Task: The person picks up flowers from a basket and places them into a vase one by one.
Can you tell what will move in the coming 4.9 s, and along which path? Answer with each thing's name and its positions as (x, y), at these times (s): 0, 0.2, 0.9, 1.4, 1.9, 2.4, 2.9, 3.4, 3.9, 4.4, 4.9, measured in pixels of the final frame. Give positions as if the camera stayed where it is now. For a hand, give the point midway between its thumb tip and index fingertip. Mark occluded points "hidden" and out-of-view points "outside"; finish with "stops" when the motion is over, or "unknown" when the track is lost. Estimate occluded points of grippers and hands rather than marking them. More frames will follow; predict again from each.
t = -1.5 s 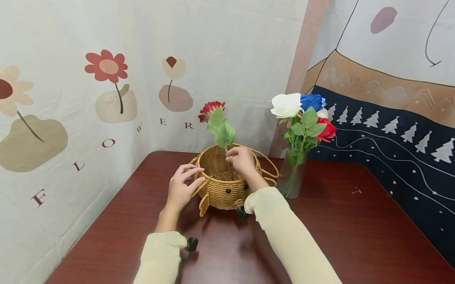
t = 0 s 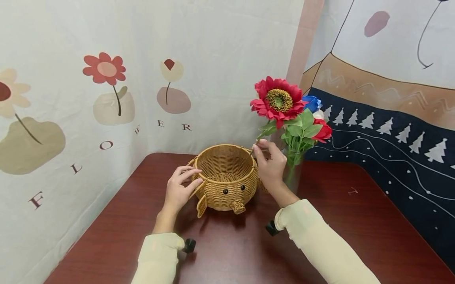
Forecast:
red artificial sunflower: (276, 109) (300, 107) (371, 96) (392, 79) (376, 81) (341, 95) (342, 103) (349, 104) (336, 101) (327, 113) (320, 124)
right hand: (250, 144) (261, 143) (307, 132) (325, 126) (321, 125) (305, 133) (306, 135) (310, 131) (306, 133) (301, 143) (298, 149)

